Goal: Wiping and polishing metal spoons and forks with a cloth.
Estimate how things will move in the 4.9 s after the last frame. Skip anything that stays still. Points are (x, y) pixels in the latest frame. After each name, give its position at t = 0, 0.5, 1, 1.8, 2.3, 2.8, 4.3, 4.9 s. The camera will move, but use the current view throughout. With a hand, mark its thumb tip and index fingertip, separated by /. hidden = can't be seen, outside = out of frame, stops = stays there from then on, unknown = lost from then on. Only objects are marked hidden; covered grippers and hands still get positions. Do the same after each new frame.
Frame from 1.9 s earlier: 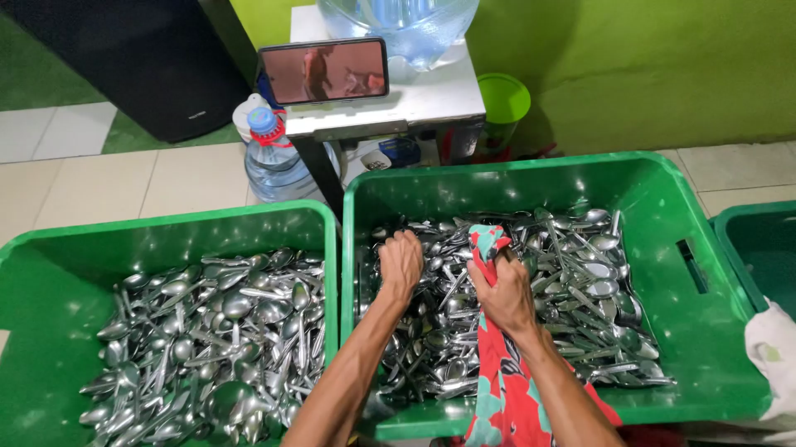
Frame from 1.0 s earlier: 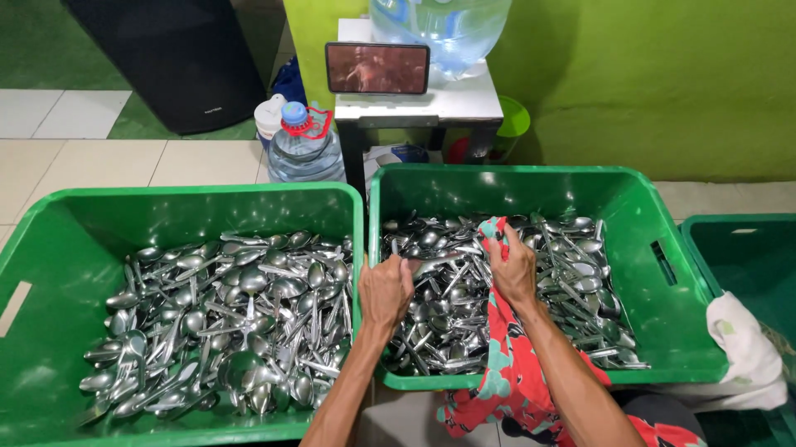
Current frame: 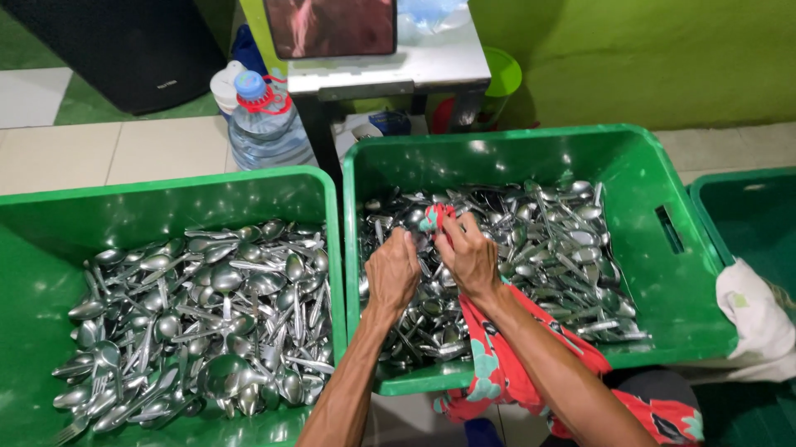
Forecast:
red floral cloth: (500, 341) (499, 321) (505, 312) (509, 345) (506, 334) (498, 345) (505, 347) (508, 348)
metal spoon: (417, 231) (431, 218) (437, 227) (436, 247) (435, 259) (416, 252) (423, 243) (431, 247)
left hand: (410, 235)/(410, 249) (400, 233)/(404, 248) (412, 238)/(409, 251) (394, 231)/(401, 250) (417, 248)/(408, 262) (388, 225)/(390, 236) (424, 268)/(433, 277) (413, 245)/(424, 263)
right hand: (441, 234)/(441, 226) (482, 213)/(477, 214) (496, 219)/(493, 219) (430, 254)/(417, 237) (474, 235)/(470, 225) (425, 275)/(443, 285) (420, 248)/(432, 242) (446, 234)/(450, 237)

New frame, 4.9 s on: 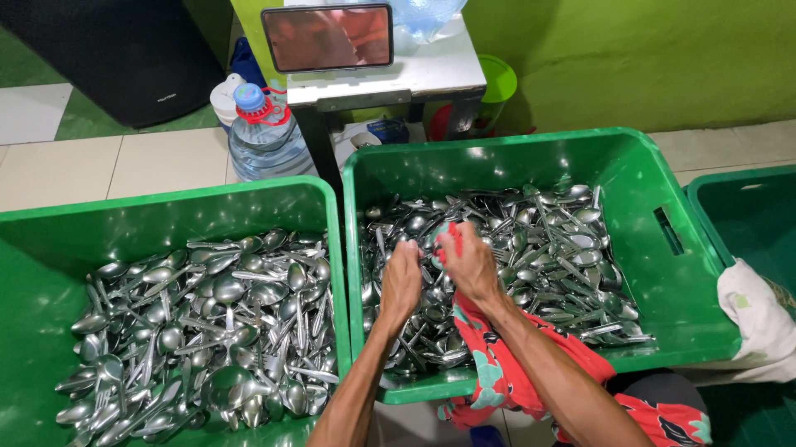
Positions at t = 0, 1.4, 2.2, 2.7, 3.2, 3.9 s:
red floral cloth: (507, 348) (497, 339) (514, 350) (509, 351) (517, 350) (500, 329)
metal spoon: (429, 250) (449, 241) (409, 239) (383, 239) (402, 242) (308, 261)
left hand: (412, 248)/(422, 265) (460, 266)/(436, 241) (385, 235)/(409, 233) (366, 224)/(375, 217) (393, 233)/(394, 240) (280, 213)/(269, 214)
right hand: (444, 236)/(448, 240) (452, 233)/(452, 237) (406, 276)/(399, 266) (417, 261)/(428, 258) (426, 249)/(426, 234) (489, 215)/(491, 213)

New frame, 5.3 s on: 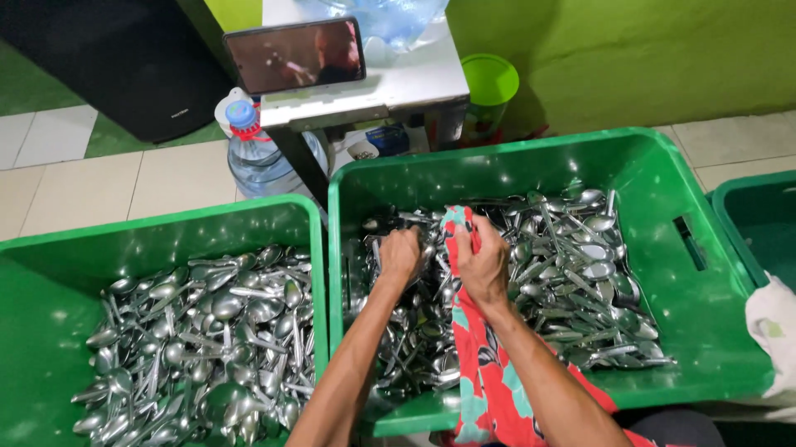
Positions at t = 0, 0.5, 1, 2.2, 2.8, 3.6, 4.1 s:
red floral cloth: (488, 354) (498, 398) (497, 390) (499, 349) (492, 382) (498, 394) (497, 396)
metal spoon: hidden (393, 278) (401, 270) (422, 286) (415, 265) (405, 279) (419, 261)
left hand: (420, 249)/(416, 241) (397, 283)/(408, 283) (400, 283)/(406, 285) (423, 303)/(402, 268) (380, 279)/(392, 296) (398, 284)/(404, 299) (382, 284)/(395, 302)
right hand: (463, 233)/(461, 233) (405, 287)/(394, 266) (414, 278)/(411, 262) (482, 242)/(493, 236) (459, 248)/(461, 231) (409, 279)/(412, 269) (408, 278)/(402, 262)

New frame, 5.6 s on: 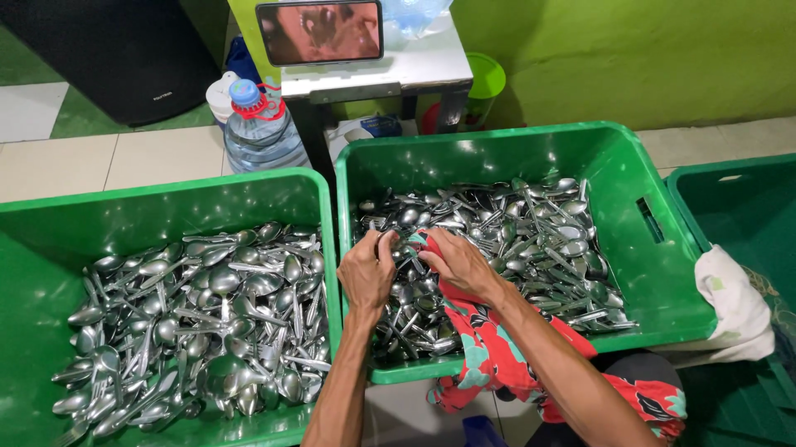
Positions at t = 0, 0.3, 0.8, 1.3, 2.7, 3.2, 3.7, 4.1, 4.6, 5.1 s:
red floral cloth: (491, 341) (487, 336) (481, 327) (479, 334) (491, 327) (493, 329) (491, 333) (489, 342) (478, 337) (492, 343)
metal spoon: (400, 246) (401, 209) (429, 192) (382, 220) (430, 231) (431, 246) (435, 250) (415, 250) (414, 233) (410, 285)
left hand: (388, 231)/(391, 248) (385, 226)/(386, 230) (464, 286)/(437, 303) (398, 235)/(419, 235) (419, 254)/(431, 252) (416, 261)/(425, 261) (423, 263)/(431, 252) (411, 261)/(428, 248) (419, 251)/(423, 248) (363, 229)/(387, 229)
right hand: (423, 253)/(420, 241) (433, 234)/(434, 241) (446, 224)/(448, 234) (409, 256)/(408, 256) (471, 210)/(466, 202) (452, 217)/(451, 209) (448, 219)/(444, 212) (417, 243)/(418, 232) (419, 243)/(430, 233) (404, 256)/(408, 252)

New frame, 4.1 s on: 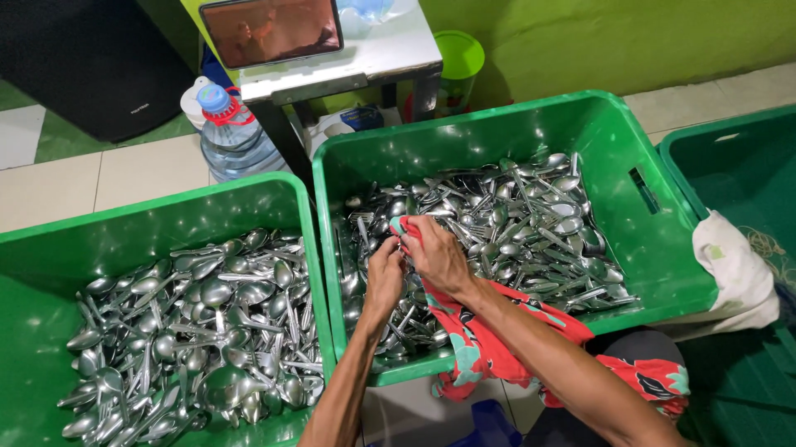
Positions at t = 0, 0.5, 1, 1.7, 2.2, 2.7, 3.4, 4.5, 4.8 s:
red floral cloth: (485, 333) (476, 327) (486, 335) (495, 309) (504, 302) (498, 299) (494, 301) (491, 324) (490, 325)
metal spoon: (403, 246) (403, 228) (401, 282) hidden hidden hidden hidden hidden hidden
left hand: (400, 257)/(416, 242) (408, 245)/(413, 242) (348, 229)/(373, 226) (206, 192)/(205, 194) (414, 253)/(411, 250) (437, 231)/(435, 232) (353, 220)/(343, 223) (414, 255)/(422, 264) (413, 255)/(420, 263)
right hand: (405, 238)/(405, 227) (408, 237)/(420, 225) (390, 254)/(395, 248) (493, 183)/(492, 196) (494, 178)/(493, 188) (474, 183)/(472, 190) (467, 194)/(469, 200) (440, 209)/(443, 206) (435, 215)/(441, 206)

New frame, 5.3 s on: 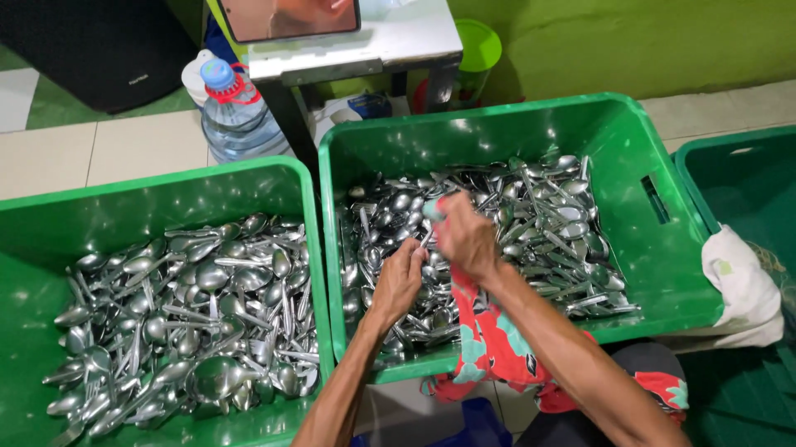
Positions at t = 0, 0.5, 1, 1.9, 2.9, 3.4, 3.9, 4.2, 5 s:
red floral cloth: (491, 329) (493, 307) (486, 326) (494, 334) (494, 338) (488, 320) (484, 318) (481, 317) (490, 334)
metal spoon: (428, 233) (426, 226) (428, 230) (413, 210) (416, 232) (461, 211) (462, 209) (450, 213) (427, 206)
left hand: (420, 252)/(427, 261) (410, 244)/(422, 246) (416, 247)/(422, 254) (402, 245)/(412, 242) (401, 242)/(410, 258) (470, 297)/(455, 279) (463, 292)/(454, 286) (435, 243)/(433, 260) (398, 236)/(405, 245)
right hand: (439, 219)/(439, 213) (488, 187)/(488, 177) (443, 201)/(437, 197) (415, 239)/(402, 223) (435, 228)/(422, 209) (454, 207)/(467, 222) (455, 202)/(467, 217) (441, 211)/(447, 221) (425, 232)/(413, 211)

